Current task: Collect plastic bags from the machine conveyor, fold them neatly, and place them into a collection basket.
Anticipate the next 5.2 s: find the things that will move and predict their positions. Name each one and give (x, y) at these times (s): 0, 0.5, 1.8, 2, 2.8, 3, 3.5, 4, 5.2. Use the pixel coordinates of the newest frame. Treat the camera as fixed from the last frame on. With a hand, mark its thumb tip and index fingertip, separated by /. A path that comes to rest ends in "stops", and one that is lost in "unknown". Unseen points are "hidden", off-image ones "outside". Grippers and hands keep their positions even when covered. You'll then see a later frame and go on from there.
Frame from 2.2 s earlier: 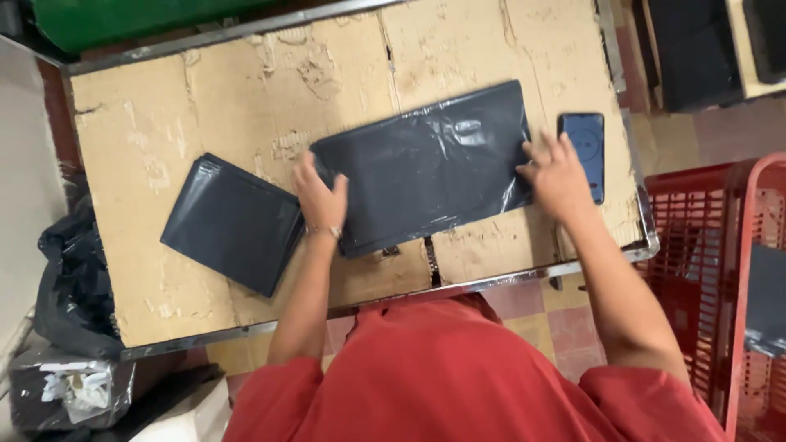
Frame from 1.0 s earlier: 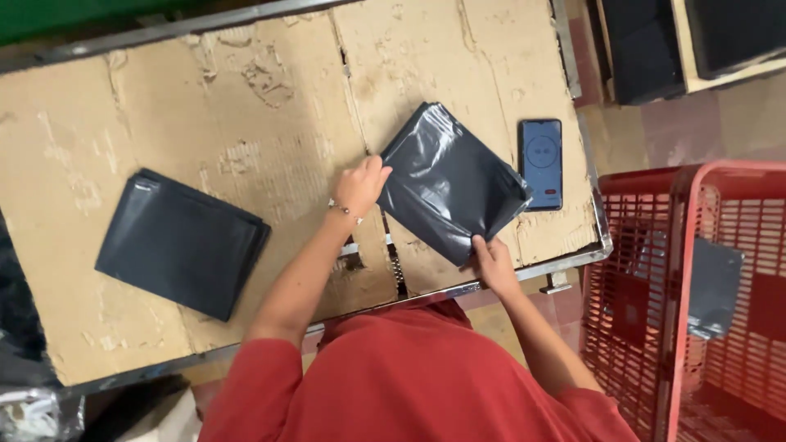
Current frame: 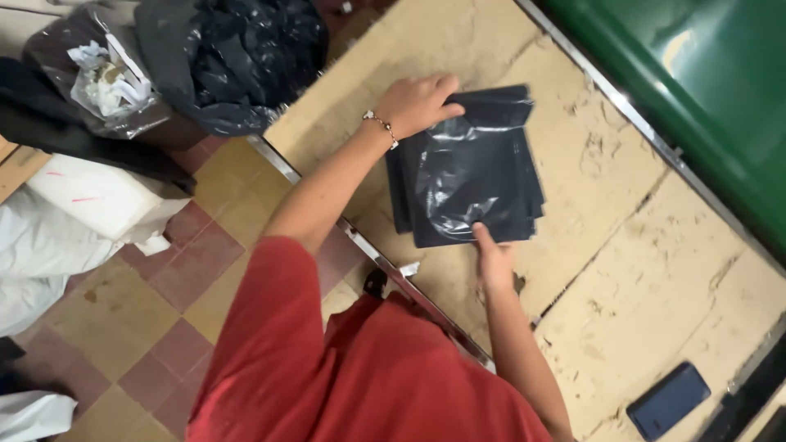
black plastic bag bundle: (473, 166) (442, 159) outside outside outside outside outside outside hidden
black plastic bag bundle: (457, 178) hidden outside hidden hidden hidden hidden hidden hidden
left hand: (464, 115)/(452, 91) (456, 126)/(454, 85) outside outside outside outside outside outside (432, 263)/(435, 256)
right hand: (482, 223)/(492, 222) (437, 217)/(461, 194) outside outside outside outside outside (667, 433)/outside (582, 277)/(619, 284)

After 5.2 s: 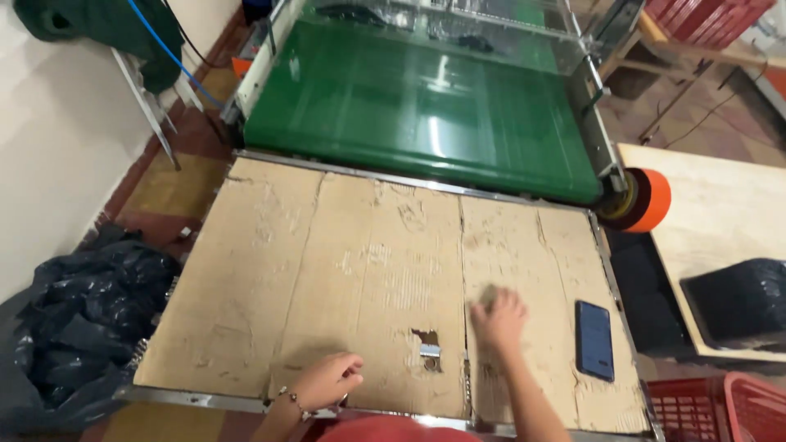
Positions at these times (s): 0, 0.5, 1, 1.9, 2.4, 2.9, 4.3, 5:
black plastic bag bundle: hidden hidden hidden (333, 119) (298, 239) (290, 263) (319, 246) (310, 263)
black plastic bag bundle: hidden hidden hidden (475, 144) (477, 209) stops
left hand: (360, 377)/(361, 369) (355, 309)/(359, 305) (362, 213)/(361, 213) (307, 195)/(305, 204) (257, 356)/(247, 344) (255, 250)/(246, 242) (230, 330)/(216, 338) (299, 308)/(282, 283)
right hand: (475, 302)/(500, 288) (450, 301)/(467, 293) (478, 233)/(478, 234) (492, 245)/(487, 245) (382, 320)/(393, 287) (401, 315)/(411, 300) (402, 250)/(403, 248) (383, 282)/(386, 261)

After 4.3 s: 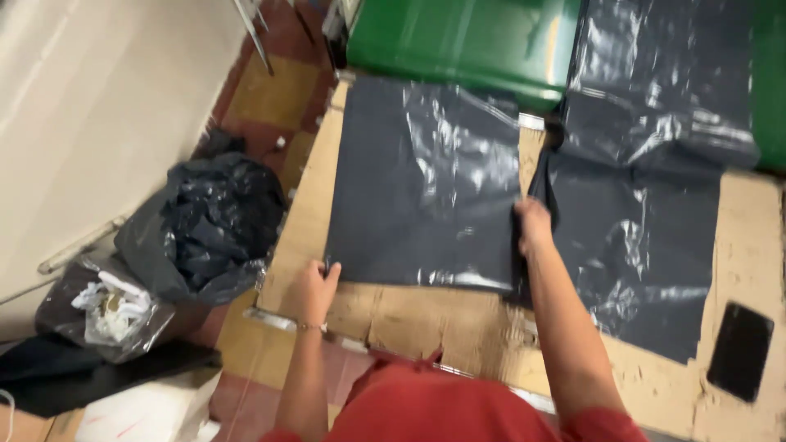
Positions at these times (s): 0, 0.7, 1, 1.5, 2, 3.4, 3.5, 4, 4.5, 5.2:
black plastic bag bundle: (426, 187) (420, 211) (417, 215) (428, 203) (421, 261) (427, 268) (426, 267) (387, 252) stops
black plastic bag bundle: (645, 166) (645, 166) (645, 166) (645, 166) (645, 166) (645, 166) (645, 166) (626, 239) (657, 226) (673, 221)
left hand: (337, 264)/(324, 268) (405, 256)/(390, 230) (445, 237)/(437, 204) (366, 171)/(410, 186) (339, 209)/(333, 203) (363, 241)/(360, 249) (376, 254)/(359, 243) (467, 247)/(464, 227) (606, 293)/(606, 302) (595, 322)/(596, 309)
right hand: (516, 197)/(518, 194) (495, 238)/(503, 216) (485, 155)/(504, 114) (482, 147)/(491, 141) (497, 307)/(495, 286) (458, 303)/(447, 303) (459, 302)/(446, 303) (661, 286)/(676, 285) (702, 250)/(718, 255) (695, 248)/(711, 264)

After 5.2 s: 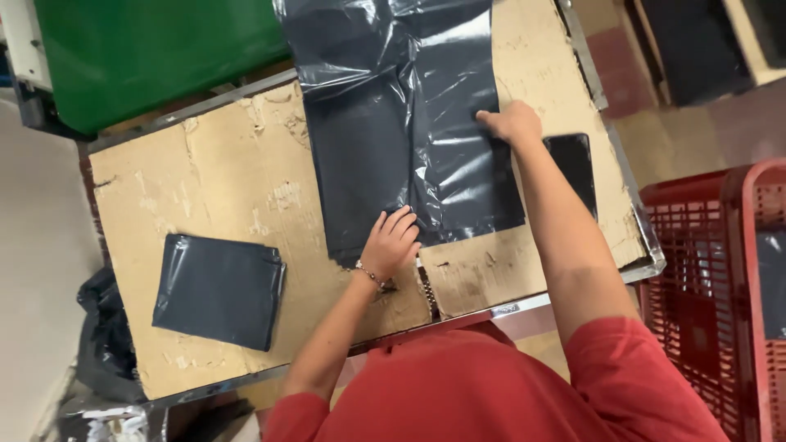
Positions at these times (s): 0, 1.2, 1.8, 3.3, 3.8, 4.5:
black plastic bag bundle: (405, 117) (376, 173) outside (365, 146) (372, 169) (389, 221)
left hand: (420, 240)/(416, 227) (377, 228)/(375, 213) outside/(267, 438) (423, 186)/(409, 156) (323, 145)/(364, 139) (379, 277)/(368, 253)
right hand: (474, 113)/(508, 113) (503, 162)/(518, 139) (713, 408)/(706, 361) (427, 73)/(456, 56) (446, 98)/(442, 83) (478, 263)/(460, 219)

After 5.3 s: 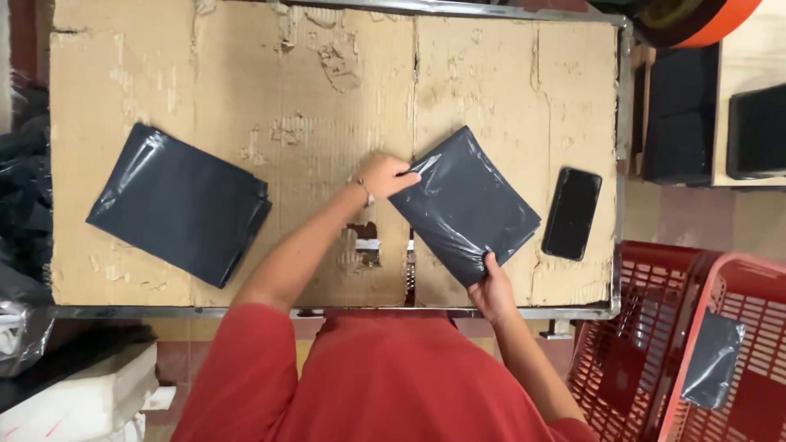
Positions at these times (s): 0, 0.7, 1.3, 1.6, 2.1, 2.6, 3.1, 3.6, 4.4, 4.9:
black plastic bag bundle: (179, 204) (179, 204) (179, 204) hidden hidden hidden hidden (500, 342) hidden hidden
black plastic bag bundle: (467, 205) (456, 243) (298, 221) (164, 196) (176, 204) (150, 208) (173, 221) (530, 337) (703, 387) hidden
left hand: (420, 175)/(405, 184) (342, 252)/(344, 239) (133, 166)/(128, 169) (87, 166)/(108, 174) (118, 190)/(102, 186) (141, 189)/(88, 165) (157, 178)/(141, 165) (410, 359)/(412, 337) (266, 90)/(268, 90) outside
right hand: (487, 251)/(474, 247) (478, 231)/(472, 224) (293, 224)/(303, 196) (212, 203)/(221, 198) (237, 218)/(245, 207) (201, 264)/(185, 230) (188, 272)/(199, 216) (563, 372)/(558, 369) (583, 225)/(583, 227) outside/(433, 19)

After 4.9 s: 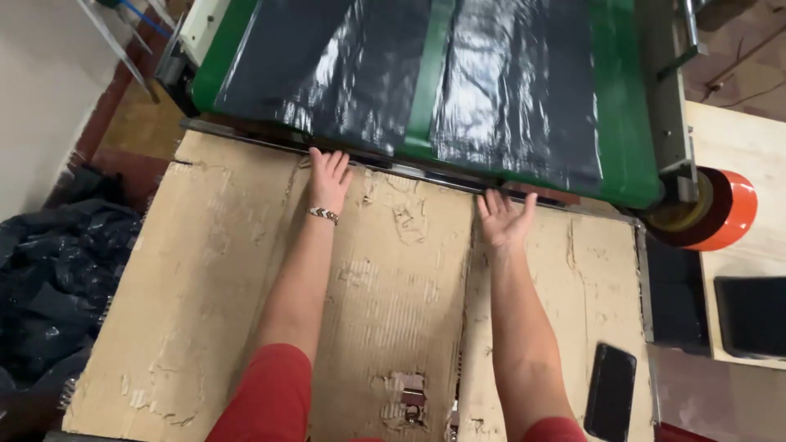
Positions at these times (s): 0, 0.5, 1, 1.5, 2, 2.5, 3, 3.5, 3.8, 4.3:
black plastic bag bundle: (325, 68) (297, 182) outside (296, 270) (275, 277) (286, 280) (290, 274) (287, 333) (277, 345) (284, 345)
left hand: (312, 147)/(331, 153) (251, 288)/(254, 275) outside (204, 349)/(176, 331) (186, 386)/(177, 396) (308, 324)/(296, 286) (263, 254)/(278, 242) (191, 268)/(204, 263) (239, 309)/(209, 283) (242, 387)/(225, 331)
right hand: (537, 193)/(505, 200) (458, 368)/(455, 369) outside (397, 281)/(408, 272) (390, 362)/(407, 336) (372, 232)/(385, 199) (362, 199)/(364, 186) (376, 369)/(366, 363) (329, 390)/(342, 344) (335, 323)/(356, 288)

